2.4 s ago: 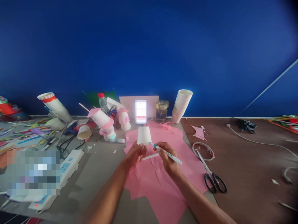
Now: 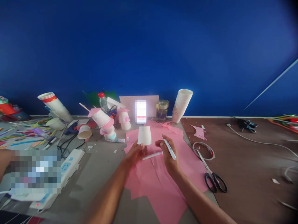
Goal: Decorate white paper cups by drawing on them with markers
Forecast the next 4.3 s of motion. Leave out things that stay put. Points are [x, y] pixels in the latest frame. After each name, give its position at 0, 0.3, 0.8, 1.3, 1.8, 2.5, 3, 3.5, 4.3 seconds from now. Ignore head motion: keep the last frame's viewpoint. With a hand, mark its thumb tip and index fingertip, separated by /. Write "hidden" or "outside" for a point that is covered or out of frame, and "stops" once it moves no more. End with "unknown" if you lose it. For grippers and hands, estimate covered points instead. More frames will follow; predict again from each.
white paper cup: [145, 136] [145, 137] [147, 137] [148, 138] [151, 141] [154, 140] [153, 141] [153, 139] [148, 137]
left hand: [144, 143]/[145, 146] [145, 145]/[147, 146] [145, 145]/[148, 146] [145, 146]/[149, 147] [147, 149]/[150, 151] [150, 147]/[153, 140] [151, 148]/[155, 141] [153, 150]/[155, 138] [151, 145]/[149, 138]
right hand: [162, 143]/[163, 137] [160, 144]/[161, 137] [159, 144]/[160, 137] [159, 144]/[160, 137] [157, 144]/[155, 140] [160, 143]/[161, 137] [160, 143]/[162, 136] [160, 143]/[162, 136] [165, 141]/[166, 137]

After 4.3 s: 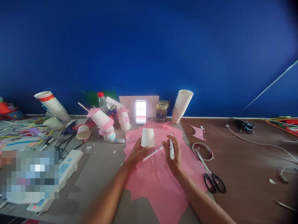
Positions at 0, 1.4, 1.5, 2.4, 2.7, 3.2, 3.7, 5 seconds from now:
white marker with blue band: [171, 147] [169, 160] [169, 161] [168, 160] [168, 159] [169, 158] [170, 157] [172, 155]
right hand: [166, 142]/[166, 138] [160, 152]/[157, 151] [160, 152]/[156, 152] [158, 152]/[155, 152] [159, 151]/[155, 151] [159, 151]/[156, 152] [161, 150]/[158, 150] [162, 148]/[159, 149]

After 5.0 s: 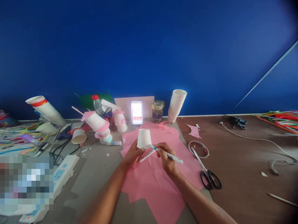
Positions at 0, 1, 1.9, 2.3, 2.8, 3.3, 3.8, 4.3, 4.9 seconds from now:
white paper cup: [144, 139] [144, 138] [144, 138] [144, 139] [144, 139] [144, 139] [144, 139] [146, 143] [153, 145]
white marker with blue band: [168, 155] [168, 155] [168, 155] [167, 155] [167, 155] [168, 155] [170, 151] [168, 148] [167, 149]
left hand: [146, 148]/[146, 144] [145, 149]/[146, 145] [145, 148]/[146, 146] [144, 148]/[146, 145] [144, 148]/[145, 144] [142, 147]/[144, 145] [142, 148]/[144, 147] [142, 151]/[147, 148] [144, 151]/[152, 146]
right hand: [159, 149]/[155, 150] [158, 150]/[155, 151] [158, 150]/[155, 151] [157, 150]/[154, 151] [158, 151]/[154, 151] [158, 150]/[155, 151] [163, 144]/[160, 143] [161, 142]/[162, 136] [157, 145]/[161, 135]

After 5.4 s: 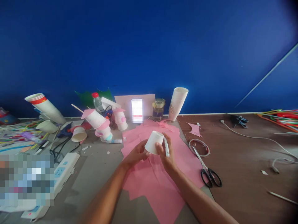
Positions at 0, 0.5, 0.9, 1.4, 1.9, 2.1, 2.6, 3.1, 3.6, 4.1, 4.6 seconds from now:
white paper cup: [154, 143] [147, 135] [142, 132] [145, 135] [145, 136] [143, 134] [142, 135] [143, 135] [140, 134] stops
white marker with blue band: [166, 146] [173, 146] [170, 148] [165, 160] [167, 156] [169, 152] [170, 151] [171, 149] [163, 144] [160, 149] [158, 150]
left hand: [151, 153]/[154, 141] [145, 145]/[147, 144] [138, 139]/[140, 146] [143, 143]/[145, 144] [143, 143]/[146, 144] [142, 142]/[144, 144] [141, 143]/[145, 142] [143, 142]/[145, 142] [140, 141]/[144, 142] [141, 140]/[145, 139] [142, 139]/[143, 138]
right hand: [157, 143]/[162, 134] [165, 141]/[168, 135] [163, 140]/[162, 137] [160, 153]/[152, 146] [164, 149]/[155, 145] [167, 146]/[159, 142] [168, 146]/[161, 142] [169, 144]/[161, 141] [158, 137]/[154, 133] [154, 142]/[153, 140] [153, 143]/[151, 142]

